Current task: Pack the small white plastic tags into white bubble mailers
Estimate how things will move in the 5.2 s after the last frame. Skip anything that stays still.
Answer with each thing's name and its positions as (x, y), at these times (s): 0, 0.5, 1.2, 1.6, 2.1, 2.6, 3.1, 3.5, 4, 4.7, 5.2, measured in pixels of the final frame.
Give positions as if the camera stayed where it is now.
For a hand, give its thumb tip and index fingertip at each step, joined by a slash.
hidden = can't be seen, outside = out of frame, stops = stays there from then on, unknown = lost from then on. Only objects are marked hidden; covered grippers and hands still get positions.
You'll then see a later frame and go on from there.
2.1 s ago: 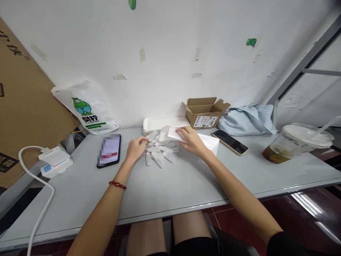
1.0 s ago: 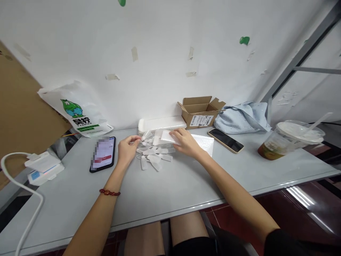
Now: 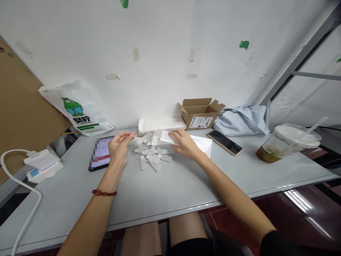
white bubble mailer: (186, 142) (185, 142) (181, 146) (183, 146) (182, 145) (178, 146) (170, 143) (175, 134) (181, 146) (155, 145) (155, 139)
small white plastic tag: (138, 139) (129, 142) (137, 139) (152, 142) (151, 145) hidden hidden hidden hidden hidden hidden
left hand: (134, 135)/(130, 134) (129, 134)/(125, 133) (137, 134)/(135, 134) (153, 140)/(150, 140) (150, 140)/(146, 140) (153, 145)/(151, 147) (152, 141)/(150, 142) (142, 134)/(146, 142) (153, 142)/(157, 141) (159, 151)/(156, 134) (154, 143)/(140, 125)
right hand: (174, 144)/(168, 136) (174, 145)/(167, 137) (169, 150)/(163, 140) (169, 149)/(163, 139) (170, 148)/(163, 138) (167, 150)/(160, 140) (169, 147)/(163, 131) (176, 138)/(182, 115) (171, 148)/(179, 119) (167, 150)/(158, 137) (166, 143)/(160, 133)

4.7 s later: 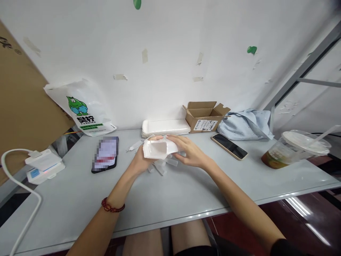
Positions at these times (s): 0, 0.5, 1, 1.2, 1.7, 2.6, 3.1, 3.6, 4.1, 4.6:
white bubble mailer: (161, 148) (167, 142) (188, 148) (209, 147) (207, 145) (202, 142) (200, 142) (200, 141) (204, 142) (203, 142)
left hand: (165, 155)/(162, 136) (161, 146)/(146, 127) (162, 149)/(168, 139) (173, 142)/(170, 149) (182, 146)/(180, 149) (176, 144)/(173, 143) (172, 145)/(171, 148) (168, 139)/(169, 136) (166, 135)/(164, 136) (160, 130)/(160, 132)
right hand: (173, 154)/(165, 139) (172, 146)/(166, 136) (176, 142)/(169, 141) (182, 134)/(181, 132) (188, 133)/(187, 133) (187, 140)/(189, 137) (190, 138)/(188, 137) (191, 138)/(189, 137) (175, 145)/(175, 142) (178, 153)/(177, 144)

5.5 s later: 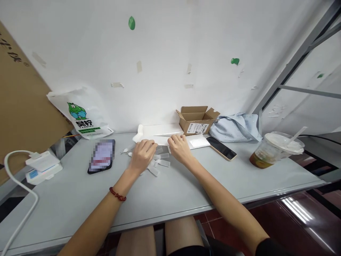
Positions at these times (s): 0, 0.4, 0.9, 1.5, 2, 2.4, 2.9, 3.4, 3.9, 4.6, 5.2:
white bubble mailer: (161, 135) (167, 136) (174, 145) (179, 145) (181, 147) (178, 147) (179, 148) (181, 146) (182, 145) (181, 146) (178, 148)
small white plastic tag: (128, 149) hidden hidden hidden (132, 143) (143, 139) hidden hidden hidden hidden hidden
left hand: (154, 147)/(157, 147) (139, 136)/(138, 134) (154, 146)/(153, 145) (134, 141)/(135, 143) (130, 147)/(130, 146) (140, 142)/(143, 136) (138, 147)/(139, 144) (133, 145)/(134, 147) (134, 143)/(135, 144) (134, 142)/(134, 143) (143, 142)/(143, 143)
right hand: (171, 142)/(169, 143) (176, 140)/(171, 142) (163, 157)/(163, 133) (169, 148)/(165, 137) (170, 148)/(168, 135) (169, 150)/(165, 137) (169, 150)/(166, 137) (171, 148)/(168, 135) (171, 148)/(169, 135) (171, 148)/(168, 136) (168, 151)/(164, 138)

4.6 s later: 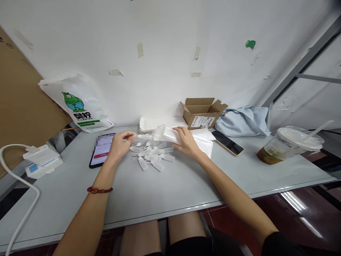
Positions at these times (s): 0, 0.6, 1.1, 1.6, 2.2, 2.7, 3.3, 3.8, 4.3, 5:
white bubble mailer: (185, 141) (182, 142) (183, 144) (188, 141) (185, 142) (182, 148) (181, 149) (178, 150) (174, 149) (171, 144)
small white plastic tag: (144, 137) (150, 138) (156, 141) hidden hidden hidden hidden hidden hidden hidden
small white plastic tag: hidden hidden hidden (143, 142) (150, 137) (159, 143) hidden hidden hidden hidden
left hand: (136, 136)/(136, 137) (146, 137)/(146, 138) (152, 141)/(155, 140) (138, 146)/(137, 147) (143, 138)/(144, 140) (157, 144)/(156, 143) (156, 143)/(154, 143) (157, 145)/(156, 146) (160, 147)/(156, 145) (147, 133)/(146, 138)
right hand: (175, 143)/(172, 130) (172, 146)/(168, 132) (170, 147)/(165, 135) (175, 142)/(172, 130) (172, 145)/(168, 133) (169, 149)/(162, 140) (167, 150)/(161, 140) (164, 153)/(160, 139) (163, 154)/(156, 140) (168, 146)/(157, 139)

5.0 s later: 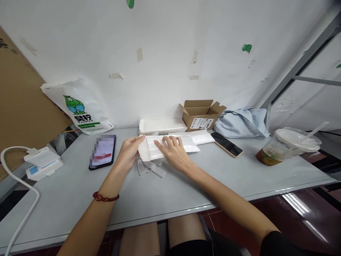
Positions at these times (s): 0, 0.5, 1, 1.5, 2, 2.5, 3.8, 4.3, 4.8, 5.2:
white bubble mailer: (169, 146) (176, 139) (200, 136) (195, 136) (194, 137) (195, 138) (196, 135) stops
white bubble mailer: (162, 125) (162, 125) (162, 125) (162, 125) (164, 125) (164, 125) (176, 144) (176, 145) (187, 144) (185, 146)
small white plastic tag: hidden hidden (134, 151) (134, 151) hidden hidden hidden hidden (139, 150) (139, 140)
left hand: (146, 135)/(146, 139) (154, 143)/(158, 141) (171, 140)/(170, 144) (173, 140)/(173, 142) (162, 131)/(163, 131) (157, 124)/(158, 128) (155, 144)/(155, 141) (153, 141)/(150, 145) (135, 152)/(137, 150) (138, 144)/(140, 143)
right hand: (167, 148)/(156, 140) (173, 139)/(168, 140) (180, 130)/(178, 127) (183, 136)/(185, 130) (182, 137)/(187, 134) (182, 135)/(188, 133) (164, 157)/(164, 133) (168, 151)/(161, 138) (175, 146)/(168, 136) (170, 150)/(165, 138)

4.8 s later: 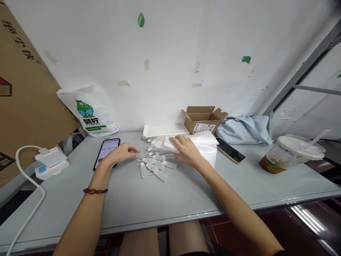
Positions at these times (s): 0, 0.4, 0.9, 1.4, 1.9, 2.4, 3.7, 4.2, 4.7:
white bubble mailer: (189, 149) (186, 151) (186, 152) (192, 148) (191, 150) (190, 149) (171, 149) (172, 149) (182, 134)
small white plastic tag: (141, 154) (143, 143) (156, 142) hidden hidden hidden hidden hidden hidden
small white plastic tag: hidden hidden hidden (152, 147) (152, 139) (157, 142) hidden hidden hidden
left hand: (138, 156)/(139, 154) (141, 148)/(143, 147) (153, 142)/(153, 139) (147, 147)/(147, 148) (144, 138)/(146, 138) (149, 141)/(151, 143) (154, 146)/(153, 147) (155, 150)/(154, 147) (144, 142)/(142, 143)
right hand: (177, 151)/(170, 141) (172, 155)/(167, 143) (172, 153)/(167, 142) (177, 149)/(173, 138) (176, 151)/(171, 141) (175, 152)/(169, 142) (174, 155)/(166, 141) (176, 155)/(167, 141) (185, 142)/(182, 127)

